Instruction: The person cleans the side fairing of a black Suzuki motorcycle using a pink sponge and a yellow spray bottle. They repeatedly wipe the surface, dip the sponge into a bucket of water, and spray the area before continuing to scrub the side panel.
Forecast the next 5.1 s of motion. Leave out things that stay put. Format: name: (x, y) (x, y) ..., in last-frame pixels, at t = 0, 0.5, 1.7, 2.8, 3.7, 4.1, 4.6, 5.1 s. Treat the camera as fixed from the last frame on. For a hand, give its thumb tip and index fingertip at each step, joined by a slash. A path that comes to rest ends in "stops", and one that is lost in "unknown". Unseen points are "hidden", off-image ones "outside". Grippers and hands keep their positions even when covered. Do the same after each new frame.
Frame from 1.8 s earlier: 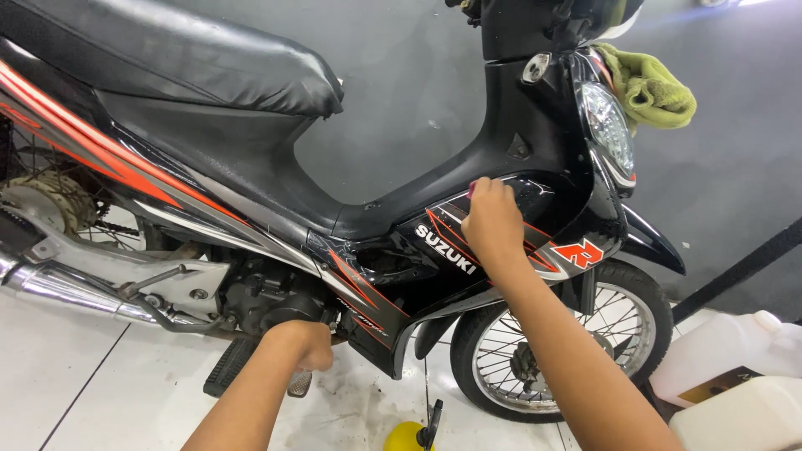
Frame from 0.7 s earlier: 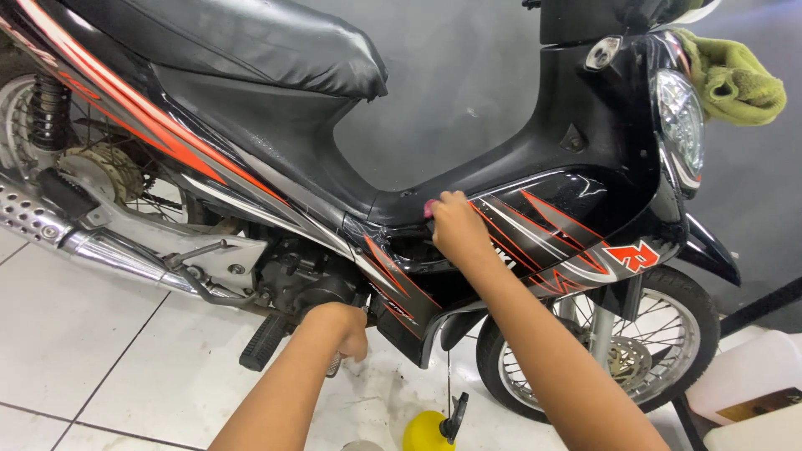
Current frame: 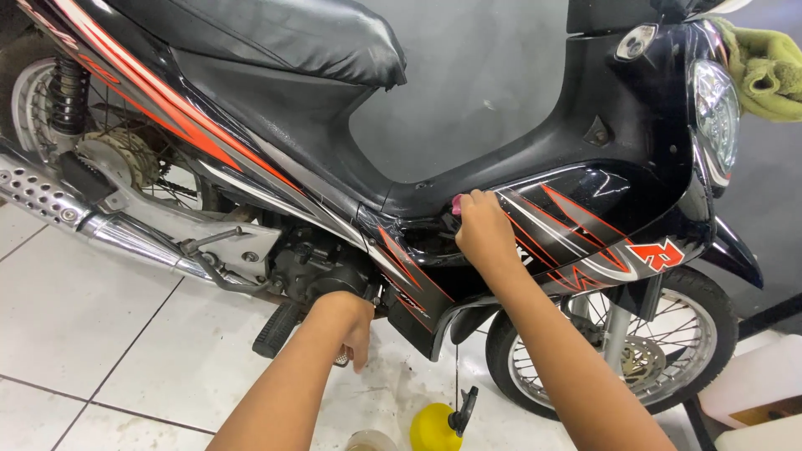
pink sponge cloth: (457, 204) (466, 235) outside hidden hidden hidden hidden hidden
left hand: (353, 368)/(353, 357) (377, 363)/(366, 359) outside outside stops
right hand: (473, 223)/(466, 213) (472, 236)/(468, 230) (375, 450)/(374, 443) outside outside outside outside outside

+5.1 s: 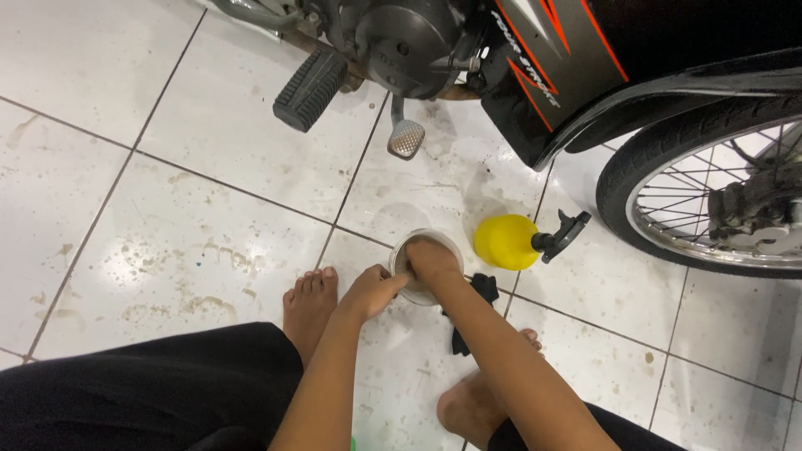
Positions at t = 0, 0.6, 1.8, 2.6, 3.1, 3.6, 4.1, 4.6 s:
pink sponge cloth: hidden hidden (404, 255) (403, 261) (403, 259) (403, 257) (411, 275) (410, 267)
right hand: (419, 268)/(417, 268) (409, 269)/(405, 276) (407, 268)/(409, 266) (402, 261)/(406, 258) (405, 270)/(411, 261) (406, 262)/(409, 253) (414, 262)/(411, 265) (417, 281)/(411, 260)

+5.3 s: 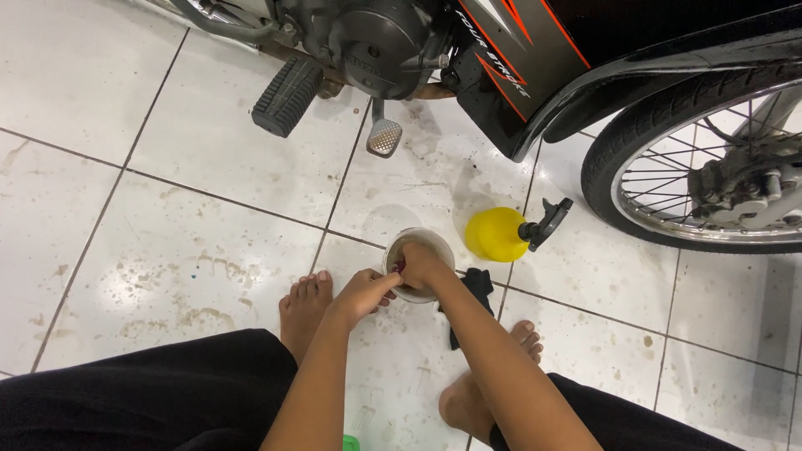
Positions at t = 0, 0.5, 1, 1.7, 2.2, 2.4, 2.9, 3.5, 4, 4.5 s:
pink sponge cloth: (399, 267) (402, 257) (402, 274) (404, 274) (408, 272) (417, 264) (508, 129) hidden hidden hidden
small clear plastic bucket: (419, 266) (419, 265) (420, 266) (419, 266) (419, 267) (419, 274) (415, 294) hidden hidden hidden
left hand: (408, 276)/(388, 286) (416, 289)/(379, 272) (417, 308)/(384, 267) (417, 307)/(383, 267) (431, 311)/(395, 264) (436, 318)/(386, 266) (429, 266)/(380, 201) (387, 132)/(369, 146) (390, 183)/(350, 132) (334, 87)/(311, 48)
right hand: (401, 276)/(404, 267) (413, 264)/(411, 255) (401, 275)/(401, 261) (401, 280)/(404, 268) (412, 261)/(413, 251) (424, 252)/(422, 239) (504, 133)/(486, 120) outside outside outside

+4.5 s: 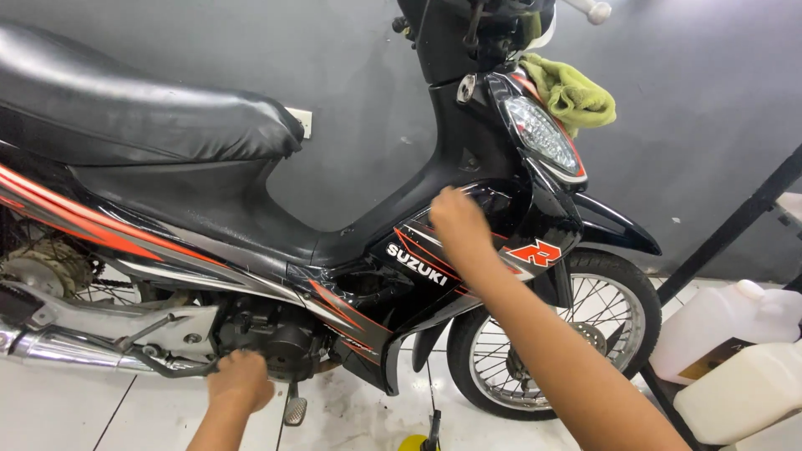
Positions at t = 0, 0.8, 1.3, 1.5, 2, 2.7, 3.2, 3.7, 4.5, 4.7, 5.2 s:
pink sponge cloth: hidden hidden hidden hidden (439, 210) hidden hidden (432, 215) (414, 218) (418, 220) (428, 224)
right hand: (450, 217)/(445, 218) (486, 193)/(486, 197) (469, 201)/(468, 211) (492, 203)/(490, 211) (473, 221)/(465, 226) (428, 227)/(423, 227) (424, 229)/(418, 228) (446, 236)/(431, 218) (428, 238)/(420, 236) (445, 245)/(438, 242) (471, 256)/(459, 259)

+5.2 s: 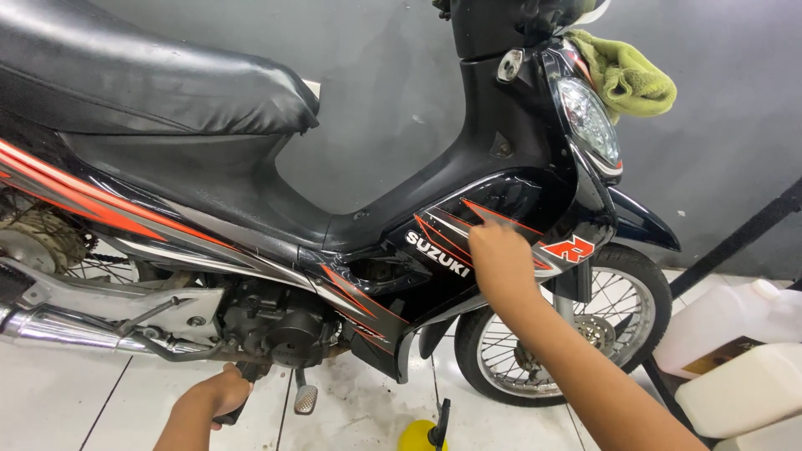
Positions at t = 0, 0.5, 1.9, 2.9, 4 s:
pink sponge cloth: (452, 215) (462, 219) (406, 220) (441, 254) (380, 232)
right hand: (496, 251)/(483, 254) (477, 237)/(465, 229) (430, 233)/(419, 235) (465, 272)/(451, 264) (395, 241)/(391, 244)

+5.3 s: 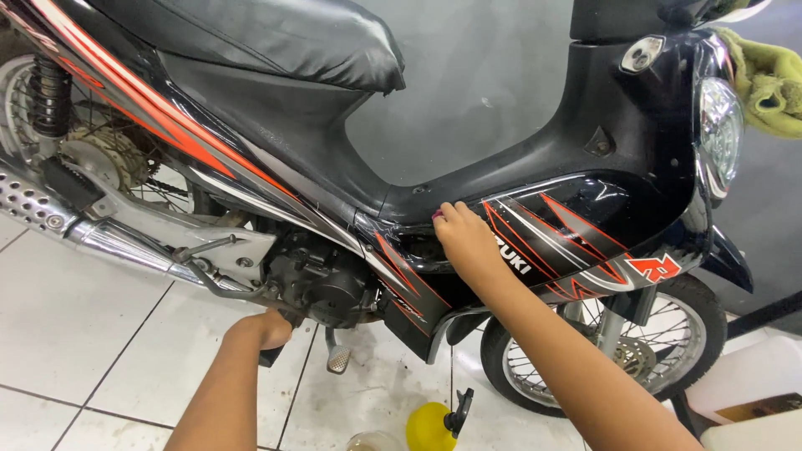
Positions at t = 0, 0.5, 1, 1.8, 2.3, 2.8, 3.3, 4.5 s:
pink sponge cloth: (437, 214) (448, 234) (468, 253) (388, 234) (397, 247) (402, 256) (395, 256) (442, 261)
right hand: (449, 229)/(445, 231) (461, 248)/(458, 251) (482, 264)/(477, 266) (398, 243)/(393, 238) (401, 258)/(394, 250) (409, 266)/(406, 261) (412, 270)/(406, 268) (459, 271)/(454, 273)

